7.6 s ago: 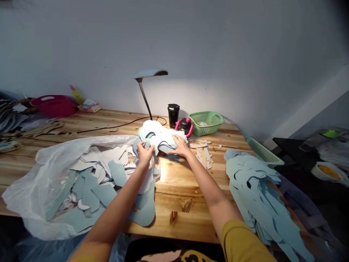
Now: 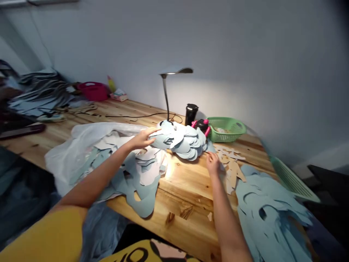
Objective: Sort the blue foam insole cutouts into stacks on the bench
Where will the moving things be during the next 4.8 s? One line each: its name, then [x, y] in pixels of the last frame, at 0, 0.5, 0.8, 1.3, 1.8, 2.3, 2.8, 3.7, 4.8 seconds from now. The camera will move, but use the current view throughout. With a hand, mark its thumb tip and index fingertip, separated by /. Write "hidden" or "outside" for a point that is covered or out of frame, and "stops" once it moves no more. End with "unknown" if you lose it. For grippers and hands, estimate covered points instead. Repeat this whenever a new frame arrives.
blue hook-shaped foam cutout: [139, 189] [139, 189] [140, 185] [150, 174] [164, 156] hidden hidden hidden hidden
thin bunch of pale blue foam cutouts: hidden hidden hidden hidden hidden hidden [153, 145] [156, 130] [168, 146]
left hand: [154, 139]/[161, 130] [117, 192]/[127, 181] [119, 192]/[128, 185] [132, 178]/[143, 171] [132, 175]/[132, 160] [128, 171]/[139, 165] [125, 152]/[132, 147] [107, 150]/[108, 144] [115, 142]/[124, 133]
right hand: [209, 153]/[206, 151] [145, 180]/[142, 180] [138, 207]/[142, 193] [146, 190]/[146, 182] [173, 165]/[169, 156] [155, 169]/[157, 162] [151, 159]/[143, 155] [152, 148]/[152, 146] [175, 164]/[173, 165]

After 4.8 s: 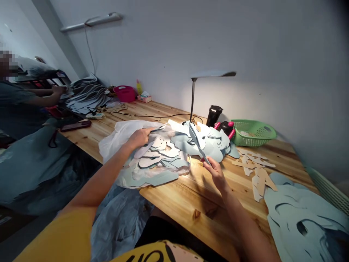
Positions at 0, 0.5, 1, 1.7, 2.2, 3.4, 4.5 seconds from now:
white hook-shaped foam cutout: hidden [158, 197] [158, 192] [165, 188] [165, 188] [164, 188] [164, 183]
thin bunch of pale blue foam cutouts: [197, 144] [207, 157] [203, 157] [251, 157] [211, 135] hidden hidden
left hand: [149, 138]/[155, 130] [180, 194]/[179, 180] [181, 173]/[178, 167] [198, 161]/[201, 157] [195, 154]/[199, 150] [174, 175]/[174, 167] [173, 176]/[169, 168]
right hand: [205, 162]/[202, 163] [210, 177]/[211, 173] [205, 169]/[207, 173] [234, 176]/[233, 176] [210, 140]/[212, 134] [286, 174]/[291, 172] [174, 186]/[173, 183]

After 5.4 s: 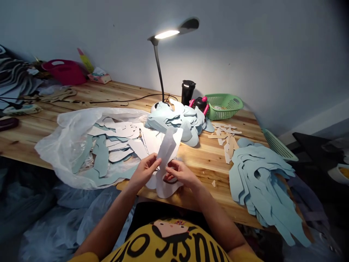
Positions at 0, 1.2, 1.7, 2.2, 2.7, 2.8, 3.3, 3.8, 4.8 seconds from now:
white hook-shaped foam cutout: [165, 156] [117, 153] [123, 152] [131, 154] hidden hidden hidden hidden hidden
stack of white-backed curved foam cutouts: hidden [176, 162] [175, 161] [187, 139] [206, 151] [203, 150] [211, 166] [206, 176] [208, 183]
small stack of white hook-shaped foam cutouts: [153, 142] [153, 142] [152, 149] [157, 153] [155, 148] [157, 151] [172, 166] [168, 173] [168, 173]
left hand: [163, 160]/[163, 163] [124, 153]/[123, 151] [130, 153]/[127, 149] [136, 155]/[133, 149] [168, 163]/[162, 150] [168, 170]/[165, 152] [175, 176]/[173, 164] [111, 154]/[99, 148] [124, 135]/[131, 128]
right hand: [163, 169]/[164, 170] [180, 163]/[181, 152] [166, 169]/[167, 153] [189, 155]/[186, 146] [194, 161]/[198, 149] [197, 165]/[204, 152] [204, 170]/[215, 162] [190, 172]/[196, 163] [165, 175]/[164, 169]

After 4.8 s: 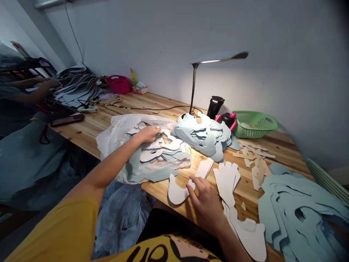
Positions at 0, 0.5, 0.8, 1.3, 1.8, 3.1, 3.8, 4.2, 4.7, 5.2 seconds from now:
small stack of white hook-shaped foam cutouts: [191, 183] [191, 183] [191, 183] [191, 183] [191, 183] [201, 177] [192, 186] [190, 190] stops
loose bundle of blue and white foam cutouts: [159, 146] [159, 145] [158, 144] [157, 119] [179, 147] [178, 144] stops
bunch of white curved foam cutouts: hidden hidden hidden hidden hidden hidden [160, 147] [160, 147] [143, 109] [179, 142]
left hand: [154, 138]/[160, 133] [146, 150]/[156, 135] [149, 141]/[156, 132] [151, 115]/[152, 109] [184, 142]/[183, 132] [209, 181]/[209, 185] [163, 172]/[167, 162] [166, 162]/[176, 163] [149, 105]/[156, 103] [174, 126]/[180, 126]
right hand: [189, 185]/[188, 178] [190, 187]/[188, 181] [191, 188]/[190, 183] [188, 183]/[184, 178] [193, 174]/[194, 168] [260, 181]/[266, 169] [199, 184]/[195, 177] [187, 189]/[185, 187] [190, 178]/[186, 174] [205, 154]/[202, 150]

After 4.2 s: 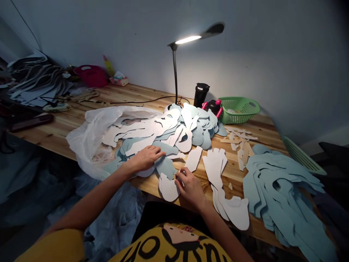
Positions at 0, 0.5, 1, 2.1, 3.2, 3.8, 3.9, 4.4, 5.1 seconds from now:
bunch of white curved foam cutouts: [145, 142] [118, 101] [163, 135] [176, 152] [197, 166] [194, 161] stops
white curved foam cutout: hidden hidden hidden hidden hidden [148, 148] [146, 146] [193, 188] [190, 179]
left hand: [153, 157]/[165, 156] [123, 97]/[133, 94] [157, 118]/[163, 117] [171, 131]/[179, 132] [201, 165]/[195, 159] [174, 152]/[174, 145] [158, 147]/[156, 138] [158, 164]/[170, 164] [170, 150]/[178, 145]
right hand: [177, 180]/[175, 178] [178, 169]/[175, 166] [190, 144]/[188, 140] [192, 160]/[194, 146] [228, 193]/[230, 184] [187, 188]/[189, 174] [185, 185]/[185, 174] [203, 159]/[184, 164] [187, 172]/[184, 170]

